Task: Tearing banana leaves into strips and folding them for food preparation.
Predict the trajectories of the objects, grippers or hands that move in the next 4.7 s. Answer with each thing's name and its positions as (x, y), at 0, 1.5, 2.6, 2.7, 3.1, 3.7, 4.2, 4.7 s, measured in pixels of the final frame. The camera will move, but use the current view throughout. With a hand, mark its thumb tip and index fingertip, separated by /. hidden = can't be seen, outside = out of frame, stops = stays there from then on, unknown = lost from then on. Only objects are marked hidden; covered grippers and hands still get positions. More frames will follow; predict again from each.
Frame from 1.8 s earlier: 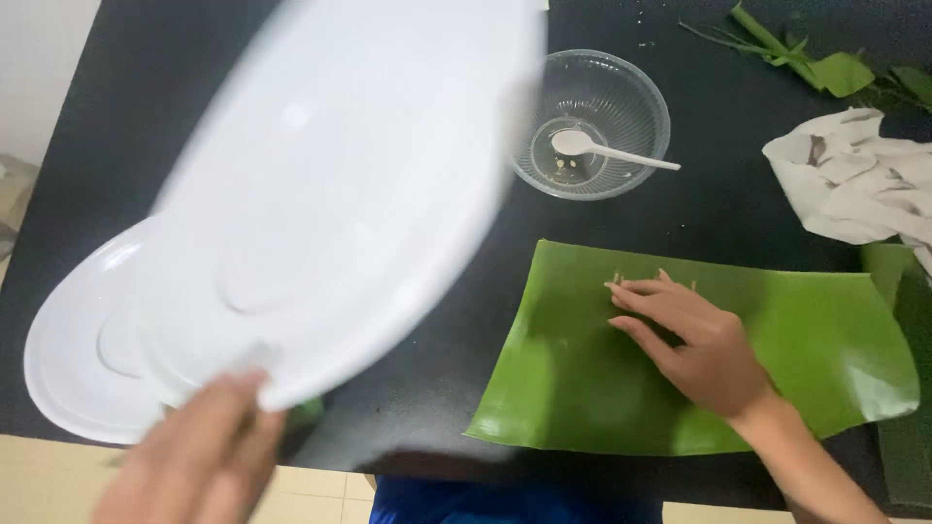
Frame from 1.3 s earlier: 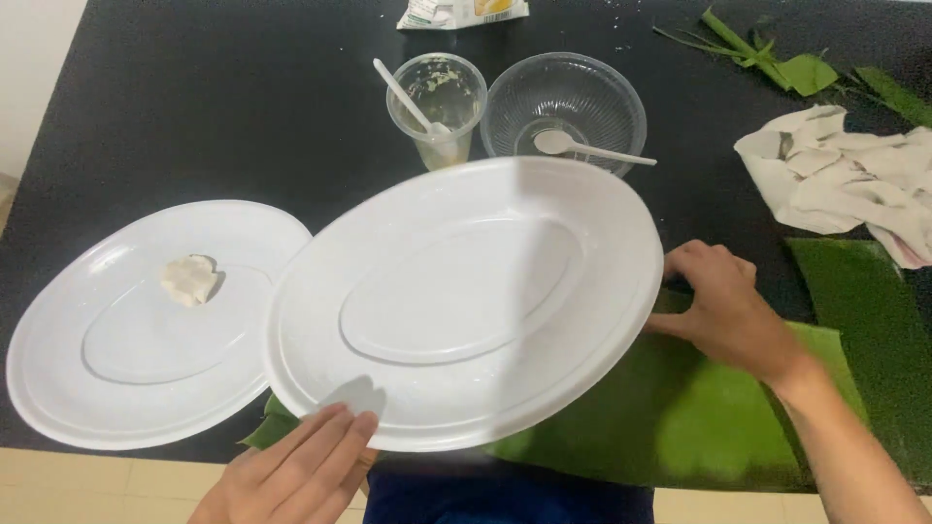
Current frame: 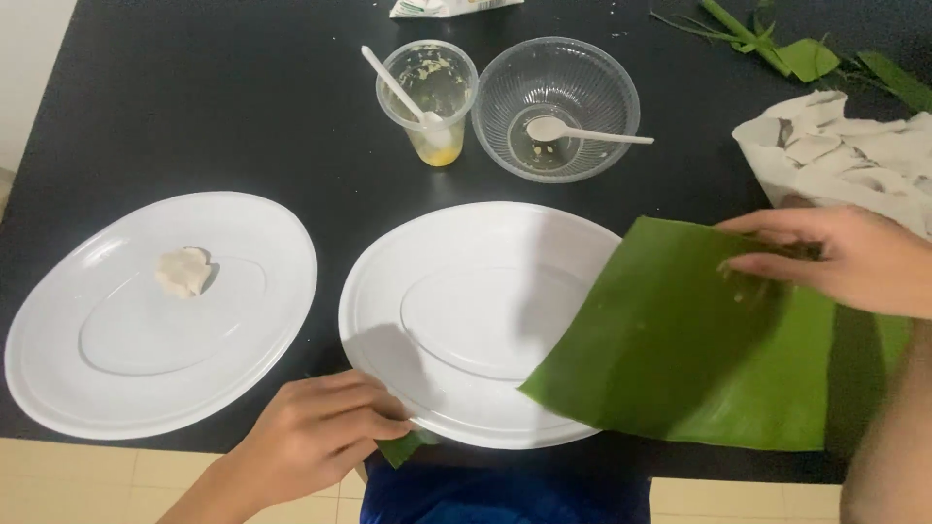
large bright green banana leaf: (706, 338) (643, 355) (629, 358) (628, 359) (627, 364) (627, 367) (630, 370) (627, 362)
stack of small banana leaf pieces: (398, 441) (419, 283) stops
left hand: (389, 425)/(399, 433) (532, 281)/(533, 234) (530, 287)/(532, 242) (530, 286)/(532, 244) (532, 289)/(536, 246) (531, 293)/(543, 250) (543, 288)/(541, 248) (547, 287)/(540, 235)
right hand: (741, 266)/(709, 233) (558, 271)/(555, 277) (555, 279)/(545, 281) (556, 279)/(546, 281) (558, 281)/(547, 286) (559, 285)/(555, 290) (566, 284)/(559, 292) (563, 280)/(551, 284)

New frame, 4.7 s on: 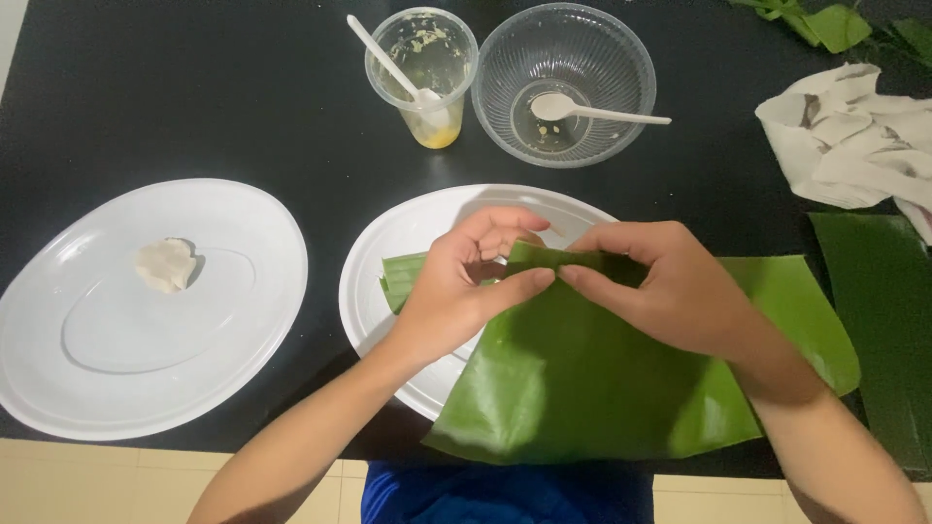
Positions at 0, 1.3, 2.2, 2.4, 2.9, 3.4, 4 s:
large bright green banana leaf: (638, 362) (639, 369) (650, 363) (646, 352) (673, 345) (680, 337) (776, 300)
left hand: (553, 281)/(545, 223) (553, 285)/(552, 247) (566, 307)/(561, 227) (552, 286)/(540, 213) (544, 353)/(570, 269) (518, 360)/(535, 313) (458, 409)/(484, 367)
right hand: (570, 272)/(557, 276) (562, 268)/(567, 295) (589, 238)/(577, 270) (596, 231)/(585, 269) (609, 219)/(601, 248) (632, 204)/(628, 234) (859, 117)/(851, 137)

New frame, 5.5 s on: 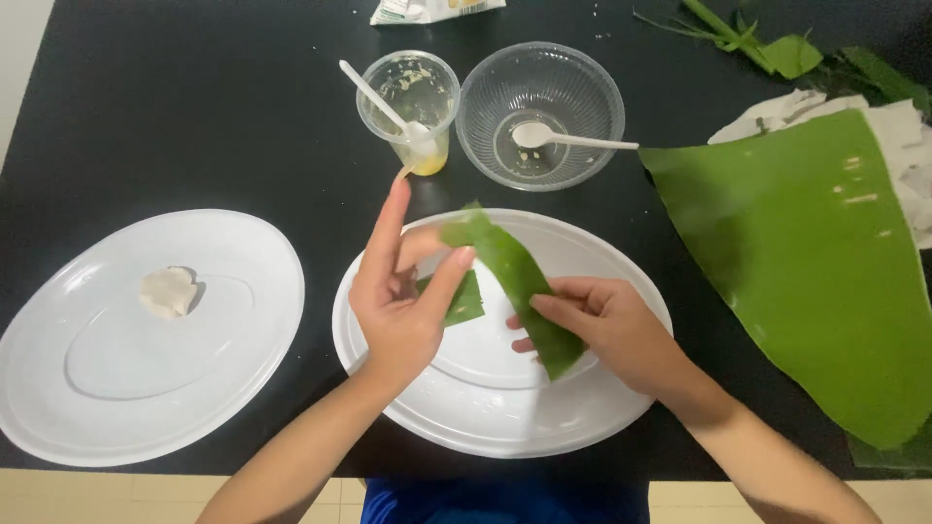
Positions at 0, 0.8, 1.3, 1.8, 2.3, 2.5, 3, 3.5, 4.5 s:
narrow banana leaf strip: (517, 284) (545, 265) (544, 272) (513, 309) (513, 316) (515, 318) (514, 316) (529, 323) (540, 307)
left hand: (466, 252)/(397, 186) (527, 281)/(551, 276) (510, 275)/(544, 258) (528, 282)/(537, 257) (518, 267)/(529, 260) (516, 265)/(527, 261) (505, 257)/(521, 252) (518, 274)/(534, 266) (507, 259)/(520, 227)
right hand: (538, 300)/(514, 300) (566, 294)/(533, 246) (559, 307)/(532, 256) (536, 344)/(499, 310) (537, 349)/(500, 330) (539, 352)/(500, 335) (544, 347)/(504, 319) (532, 355)/(499, 336) (550, 316)/(517, 305)

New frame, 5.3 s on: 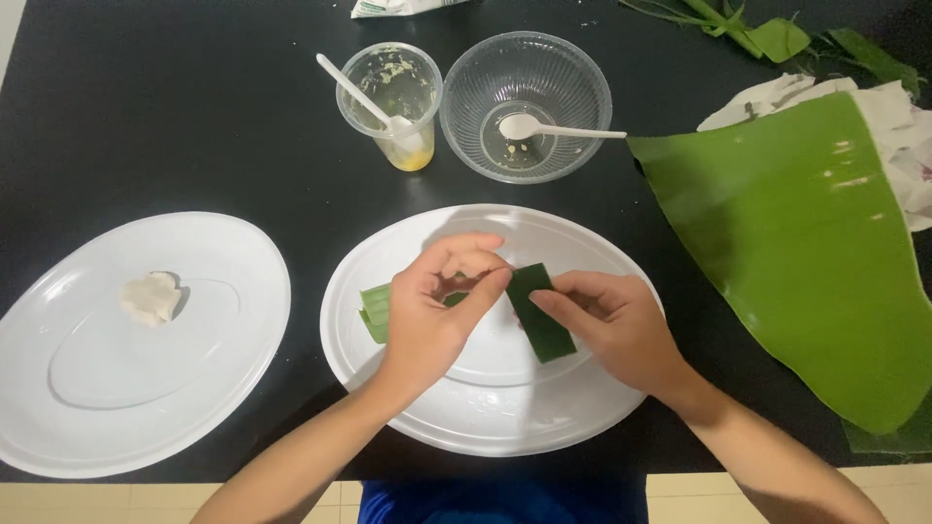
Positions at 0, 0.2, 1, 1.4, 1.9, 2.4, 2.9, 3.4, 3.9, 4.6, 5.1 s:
narrow banana leaf strip: (539, 311) (538, 327) (531, 331) (537, 319) (528, 327) (521, 368) (507, 269) (531, 298) (533, 298) (537, 309) (540, 314)
left hand: (506, 273)/(501, 240) (520, 289)/(507, 262) (518, 288)/(500, 258) (516, 306)/(550, 253) (530, 287)/(535, 276) (528, 312)/(556, 316) (514, 288)/(489, 239) (523, 307)/(527, 275) (521, 299)/(521, 290) (523, 303)/(520, 305) (525, 309)/(533, 307)
right hand: (545, 301)/(535, 304) (547, 297)/(537, 288) (552, 294)/(538, 286) (561, 272)/(546, 273) (564, 264)/(519, 289) (600, 257)/(497, 325) (538, 310)/(519, 296) (544, 310)/(525, 304) (543, 295)/(532, 287) (536, 304)/(530, 298) (537, 304)/(531, 309)

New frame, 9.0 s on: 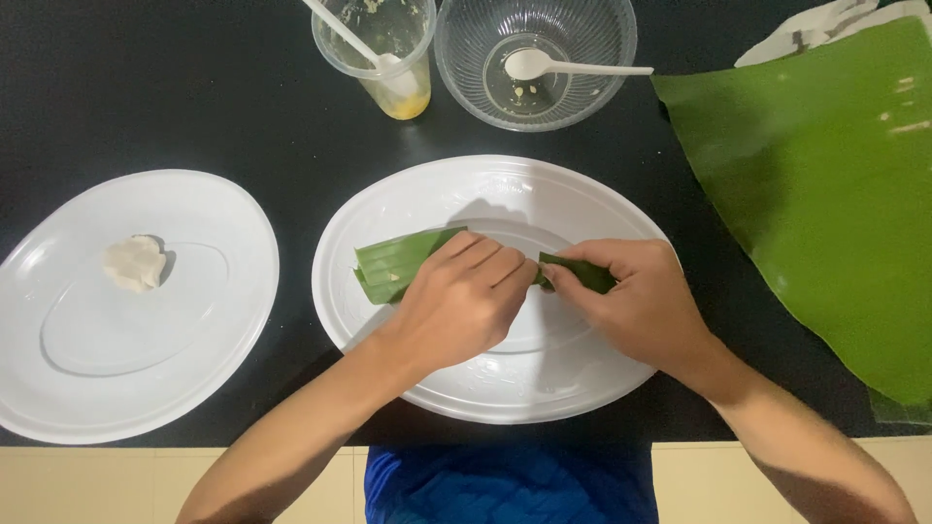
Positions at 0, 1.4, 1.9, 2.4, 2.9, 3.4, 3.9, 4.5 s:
left hand: (527, 267)/(524, 279) (519, 271)/(520, 278) (519, 265)/(519, 273) (515, 274)/(516, 287) (517, 278)/(517, 288) (522, 270)/(521, 275) (516, 260)/(527, 254) (530, 271)/(540, 267)
right hand: (553, 270)/(545, 268) (544, 277)/(540, 278) (547, 275)/(541, 279) (547, 276)/(538, 291) (543, 281)/(539, 289) (550, 270)/(544, 279) (541, 269)/(543, 271) (546, 255)/(545, 253)

